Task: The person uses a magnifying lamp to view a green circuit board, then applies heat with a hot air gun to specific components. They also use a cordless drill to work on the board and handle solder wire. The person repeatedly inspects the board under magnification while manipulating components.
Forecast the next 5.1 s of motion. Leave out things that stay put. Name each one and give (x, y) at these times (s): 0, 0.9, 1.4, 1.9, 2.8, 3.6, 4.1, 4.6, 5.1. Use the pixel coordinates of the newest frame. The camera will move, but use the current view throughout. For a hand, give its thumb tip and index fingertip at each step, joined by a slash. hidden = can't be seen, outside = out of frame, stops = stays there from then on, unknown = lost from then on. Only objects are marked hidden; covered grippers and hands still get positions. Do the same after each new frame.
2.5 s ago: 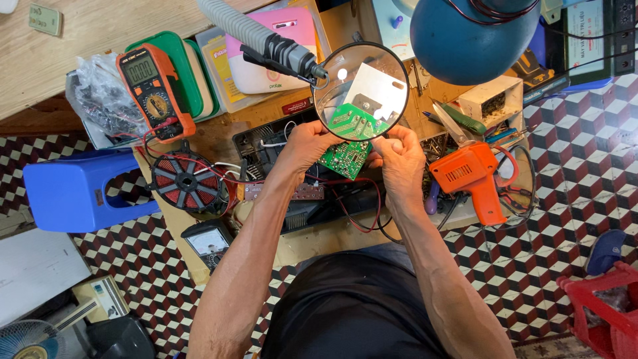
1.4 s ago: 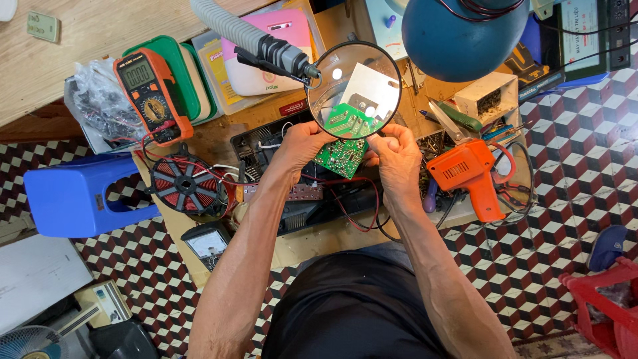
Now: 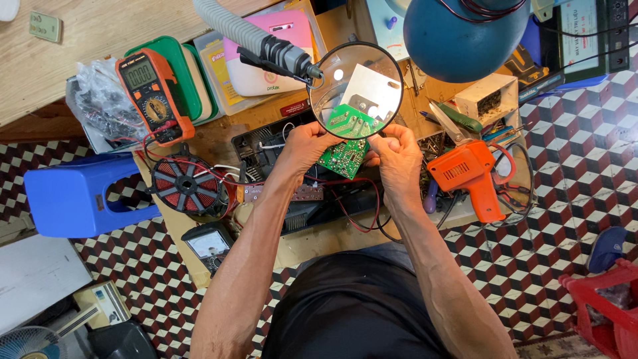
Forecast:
green circuit board with metal heatsink: (348, 139) (349, 138) (349, 137) (352, 137) (353, 142) (356, 138) (357, 137) (355, 140) (367, 147)
left hand: (343, 134)/(340, 135) (343, 135)/(340, 137) (342, 133)/(341, 136) (349, 135)/(347, 135) (349, 140)/(342, 139) (353, 133)/(348, 109) (356, 130)/(339, 97) (355, 132)/(338, 97) (363, 141)/(352, 119)
right hand: (372, 135)/(379, 129) (372, 136)/(378, 130) (373, 135)/(378, 130) (375, 134)/(381, 128) (374, 132)/(380, 137) (392, 142)/(390, 144) (391, 136)/(387, 142) (387, 138)/(381, 128) (391, 142)/(382, 141)

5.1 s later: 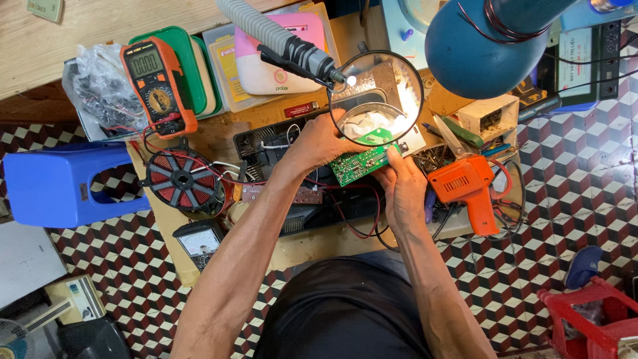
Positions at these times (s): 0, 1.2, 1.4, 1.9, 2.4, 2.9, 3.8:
left hand: (366, 149)/(354, 127) (366, 150)/(366, 110) (366, 149)/(367, 110) (366, 150)/(365, 114) (367, 149)/(364, 105) (368, 150)/(366, 105) (367, 150)/(364, 112)

